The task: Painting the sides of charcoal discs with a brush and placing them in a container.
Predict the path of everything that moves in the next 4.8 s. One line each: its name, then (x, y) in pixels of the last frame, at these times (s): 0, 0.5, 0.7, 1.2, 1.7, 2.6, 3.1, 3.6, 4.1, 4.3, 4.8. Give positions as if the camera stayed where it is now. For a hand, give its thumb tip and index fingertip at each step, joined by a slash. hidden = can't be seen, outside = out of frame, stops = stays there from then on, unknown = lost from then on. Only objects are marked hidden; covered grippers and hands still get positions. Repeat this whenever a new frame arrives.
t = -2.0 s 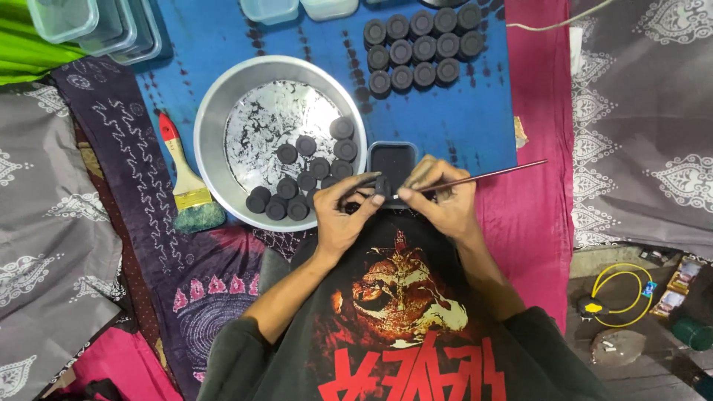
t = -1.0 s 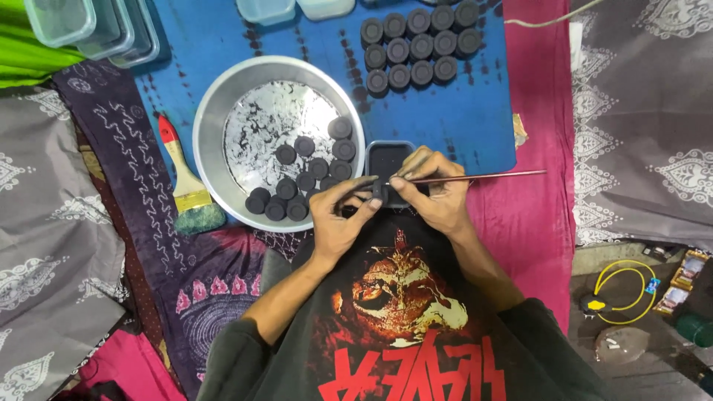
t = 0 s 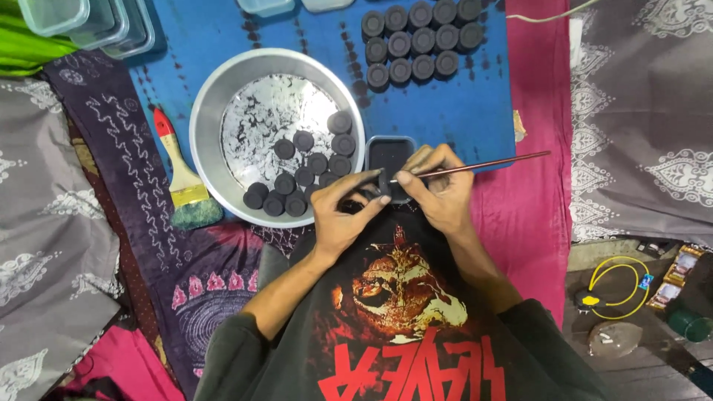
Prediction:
thin long-handled maroon paintbrush: (470, 167) (466, 161) (478, 163) (473, 180) (478, 199) (470, 177) (468, 175) (465, 169) (461, 178) (485, 170) (478, 186)
left hand: (386, 196)/(375, 175) (393, 197)/(381, 178) (387, 198)/(372, 175) (370, 181)/(377, 171) (391, 189)/(387, 172) (383, 185)/(381, 178) stops
right hand: (395, 171)/(416, 174) (398, 170)/(417, 173) (410, 165)/(427, 168) (396, 180)/(398, 172) (397, 183)/(402, 179) (390, 181)/(395, 184) (387, 184)/(394, 186) (391, 182)/(397, 186) (400, 176)/(418, 179) (407, 175)/(425, 176) (399, 177)/(417, 182)

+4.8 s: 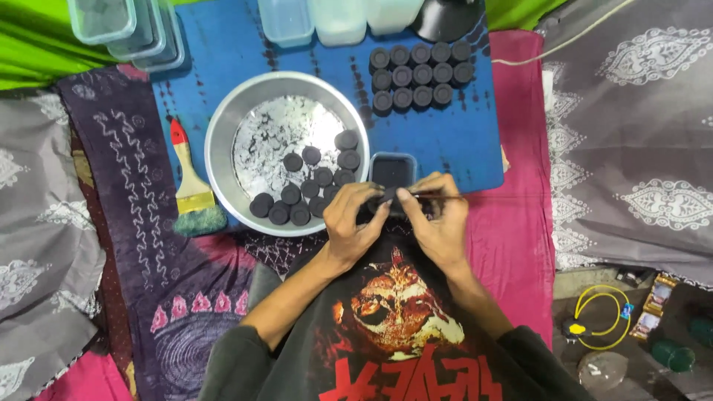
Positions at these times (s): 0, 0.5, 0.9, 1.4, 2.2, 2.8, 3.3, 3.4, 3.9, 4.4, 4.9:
thin long-handled maroon paintbrush: (472, 197) (467, 177) (470, 184) (473, 190) (481, 186) (479, 181) (476, 182) (480, 206) (476, 204) (476, 189) (474, 192)
black charcoal disc: (384, 197) (386, 194) (385, 192) (380, 193) (389, 186) (398, 189) (388, 193) stops
right hand: (400, 189)/(417, 194) (402, 181)/(417, 182) (401, 182)/(418, 186) (395, 186)/(412, 192) (401, 178)/(417, 183) (410, 173)/(425, 179) (406, 173)/(419, 180) (401, 191)/(417, 199) (400, 186)/(416, 193) (402, 176)/(417, 183) (400, 177)/(415, 186)

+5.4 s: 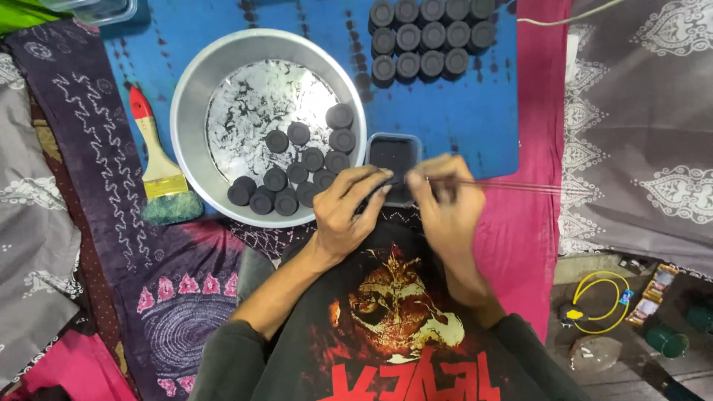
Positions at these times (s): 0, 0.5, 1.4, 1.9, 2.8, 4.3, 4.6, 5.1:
thin long-handled maroon paintbrush: (492, 185) (496, 196) (497, 191) (495, 179) (494, 200) stops
left hand: (385, 182)/(388, 177) (386, 193)/(386, 187) (381, 197)/(381, 194) (388, 199)/(382, 195) (386, 195)/(378, 193) (379, 192)/(378, 193) (376, 193)/(380, 188) (376, 187)/(381, 186)
right hand: (411, 170)/(423, 180) (411, 175)/(420, 191) (413, 170)/(423, 182) (410, 168)/(420, 178) (406, 186)/(418, 198) (400, 180)/(411, 193) (396, 192)/(410, 204) (396, 192)/(413, 204)

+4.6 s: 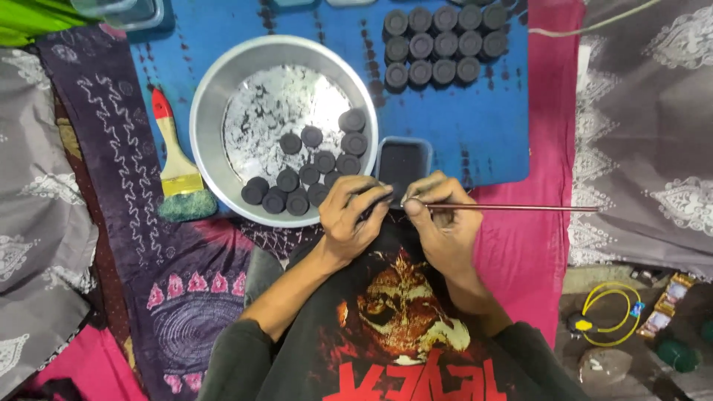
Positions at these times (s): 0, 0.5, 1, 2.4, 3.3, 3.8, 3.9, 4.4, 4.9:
thin long-handled maroon paintbrush: (499, 207) (501, 207) (501, 210) (498, 190) (498, 192) (498, 182) (500, 213) (500, 210) (499, 201)
right hand: (403, 193)/(417, 206) (404, 193)/(420, 205) (408, 192)/(422, 205) (409, 174)/(420, 189) (411, 177)/(421, 193) (410, 166)/(421, 184) (400, 195)/(415, 210) (406, 192)/(420, 207) (410, 191)/(423, 203)

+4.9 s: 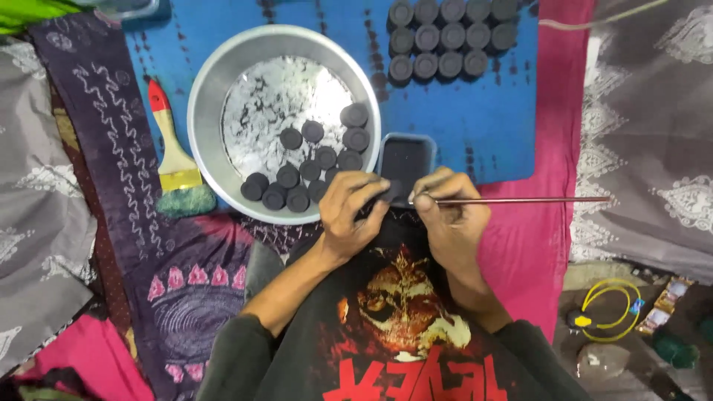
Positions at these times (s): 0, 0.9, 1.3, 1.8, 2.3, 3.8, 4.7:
thin long-handled maroon paintbrush: (507, 200) (502, 180) (507, 195) (504, 193) (502, 189) (508, 184) (511, 188)
right hand: (415, 189)/(428, 201) (414, 166)/(425, 181) (414, 181)/(428, 193) (413, 178)/(425, 191) (413, 176)/(427, 191) (415, 168)/(424, 184) (420, 173)/(433, 191)

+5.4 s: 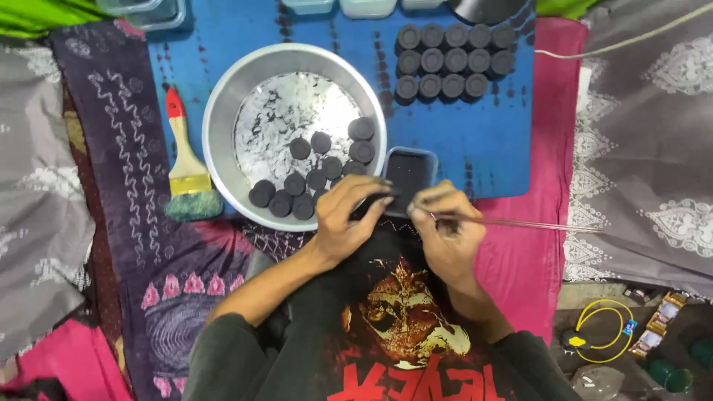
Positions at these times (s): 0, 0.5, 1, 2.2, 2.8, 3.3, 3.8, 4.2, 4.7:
thin long-handled maroon paintbrush: (505, 222) (498, 197) (511, 178) (503, 171) (497, 173) (505, 166) (504, 188) (504, 180) (512, 213)
black charcoal disc: (394, 198) (405, 177) (408, 175) (404, 199) (402, 199) (402, 198) (398, 200) (396, 195) (400, 190)
left hand: (389, 194)/(389, 189) (402, 179)/(399, 171) (411, 192)/(406, 156) (404, 211)/(398, 187) (403, 209)/(397, 185) (401, 208)/(395, 183) (401, 210)/(391, 183) (393, 203)/(387, 178) (390, 194)/(392, 173)
right hand: (408, 203)/(419, 213) (417, 179)/(417, 175) (416, 177)/(422, 182) (423, 173)/(428, 176) (418, 187)/(423, 193) (422, 171)/(427, 180) (418, 189)/(426, 196) (422, 179)/(427, 187) (422, 201)/(430, 207)

